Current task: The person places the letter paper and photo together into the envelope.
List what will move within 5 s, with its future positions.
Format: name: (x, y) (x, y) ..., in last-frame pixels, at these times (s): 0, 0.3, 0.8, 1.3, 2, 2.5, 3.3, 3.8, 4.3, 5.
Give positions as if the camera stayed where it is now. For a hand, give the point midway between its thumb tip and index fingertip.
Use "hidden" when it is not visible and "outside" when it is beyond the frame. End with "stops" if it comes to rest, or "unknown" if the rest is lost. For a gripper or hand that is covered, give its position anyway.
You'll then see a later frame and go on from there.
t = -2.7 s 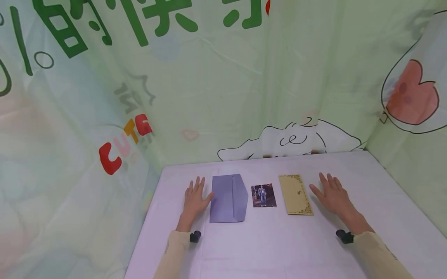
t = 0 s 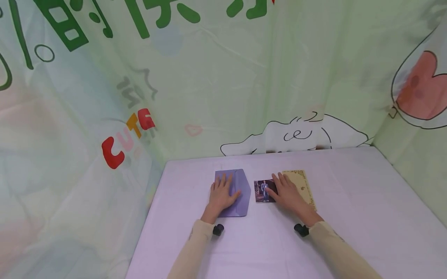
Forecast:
right hand: (280, 182) (277, 183) (274, 184) (269, 185) (253, 192) stops

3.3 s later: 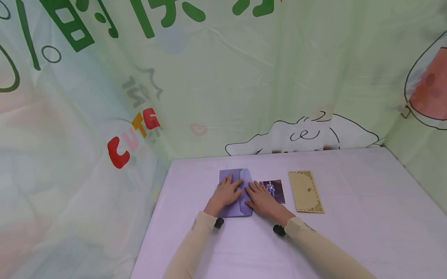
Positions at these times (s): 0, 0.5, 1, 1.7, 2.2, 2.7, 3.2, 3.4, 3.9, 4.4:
right hand: (256, 194) (257, 194) (256, 194) (256, 194) (257, 194) (266, 190) (283, 184) (286, 184) (287, 184) (288, 181)

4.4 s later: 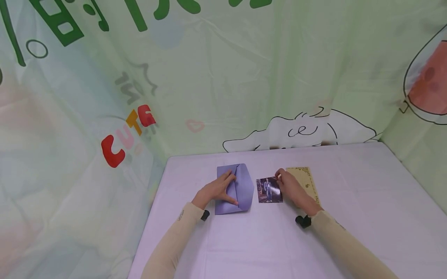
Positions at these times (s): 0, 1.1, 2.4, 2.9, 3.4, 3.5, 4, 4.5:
small printed photo: (269, 190) (256, 186) (244, 190) (241, 192) (239, 193) (239, 193) hidden hidden
right hand: (286, 178) (274, 173) (259, 177) (254, 179) (251, 181) stops

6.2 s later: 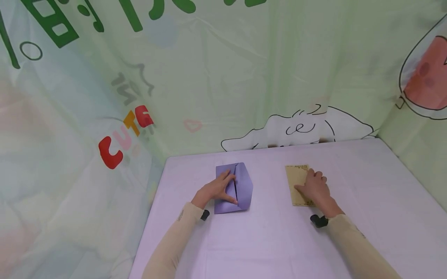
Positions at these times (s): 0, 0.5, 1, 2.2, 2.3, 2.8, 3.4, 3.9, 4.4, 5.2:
tan folded letter paper: (301, 185) (302, 186) (301, 185) (290, 184) (289, 184) (285, 184) (279, 183) (273, 183) (265, 184) (263, 181)
right hand: (313, 178) (318, 174) (321, 173) (309, 171) (308, 171) (303, 171) (297, 169) (290, 170) (282, 171) (279, 168)

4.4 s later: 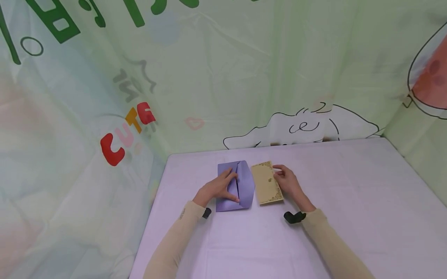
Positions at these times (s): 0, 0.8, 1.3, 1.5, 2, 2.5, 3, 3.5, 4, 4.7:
tan folded letter paper: (267, 183) (265, 180) (262, 179) (260, 180) (254, 180) (249, 181) (249, 181) (248, 182) (247, 182) (243, 183)
right hand: (284, 170) (282, 167) (279, 166) (277, 167) (271, 168) (265, 168) (266, 169) (266, 170) (263, 169) (259, 172)

